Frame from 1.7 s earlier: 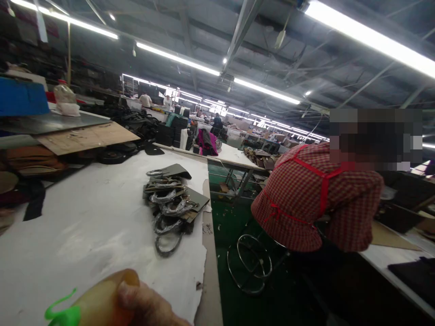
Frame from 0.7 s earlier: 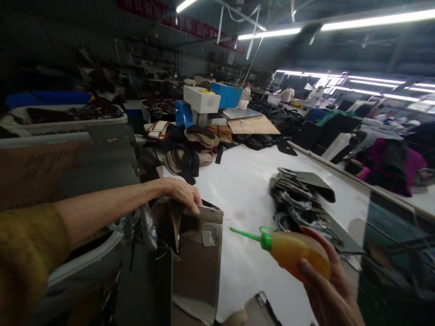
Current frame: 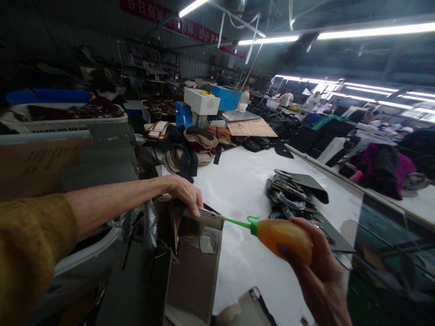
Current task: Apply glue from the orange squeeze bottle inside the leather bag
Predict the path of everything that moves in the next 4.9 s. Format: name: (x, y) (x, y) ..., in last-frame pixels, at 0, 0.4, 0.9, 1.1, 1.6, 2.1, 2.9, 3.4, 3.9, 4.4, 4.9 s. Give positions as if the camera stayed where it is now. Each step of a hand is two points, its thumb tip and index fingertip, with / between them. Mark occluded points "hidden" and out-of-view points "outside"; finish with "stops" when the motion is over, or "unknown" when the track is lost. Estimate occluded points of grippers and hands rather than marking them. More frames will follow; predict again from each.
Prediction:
orange glue squeeze bottle with green nozzle: (282, 240) (280, 249) (281, 249) (278, 251) (276, 248) (274, 246) (265, 256) (261, 273) (255, 284) (253, 286) (252, 281)
gray-green leather bag with brown lining: (177, 267) (177, 266) (178, 266) (177, 264) (175, 261) (174, 260) (173, 260) (173, 255) (172, 251) (172, 248) (173, 242)
right hand: (282, 238)/(291, 221) (279, 253)/(288, 233) (279, 251)/(288, 233) (279, 254)/(287, 237) (275, 247)/(283, 231) (273, 244)/(280, 229) (263, 257)/(269, 239) (261, 278)/(265, 253) (254, 287)/(259, 263) (253, 287)/(256, 263) (249, 275)/(254, 258)

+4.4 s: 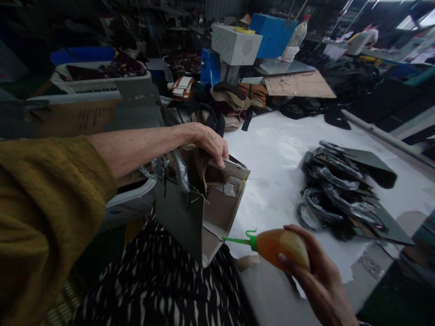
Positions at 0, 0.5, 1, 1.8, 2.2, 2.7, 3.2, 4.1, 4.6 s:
orange glue squeeze bottle with green nozzle: (280, 249) (279, 245) (277, 245) (271, 249) (275, 242) (277, 224) (267, 221) (266, 225) (267, 228)
gray-green leather bag with brown lining: (200, 202) (201, 197) (201, 194) (202, 191) (208, 181) (215, 179) (210, 194) (208, 203) (208, 205)
left hand: (220, 168)/(219, 173) (219, 164)/(219, 169) (219, 162)/(219, 168) (219, 159)/(218, 165) (224, 155)/(222, 159) (228, 172)/(226, 170) (225, 189)/(223, 188) (221, 197)/(221, 197) (220, 198)/(220, 197)
right hand: (281, 251)/(285, 230) (279, 240)/(283, 226) (277, 242)/(282, 227) (272, 246)/(276, 230) (277, 237)/(280, 225) (279, 222)/(284, 214) (268, 221)/(275, 211) (267, 223)/(272, 214) (266, 224)/(270, 217)

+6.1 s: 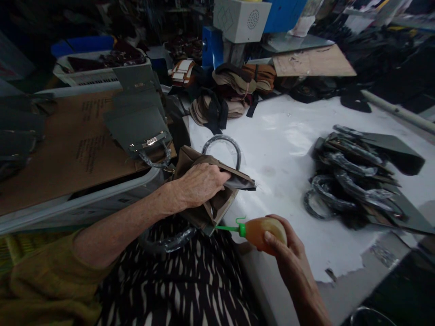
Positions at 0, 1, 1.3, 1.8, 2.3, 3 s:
orange glue squeeze bottle with green nozzle: (264, 234) (266, 239) (265, 241) (262, 244) (267, 248) (267, 244)
right hand: (265, 230)/(266, 219) (270, 234)/(263, 229) (268, 233)/(261, 228) (267, 235)/(260, 228) (268, 241)/(268, 232) (268, 240)/(274, 227)

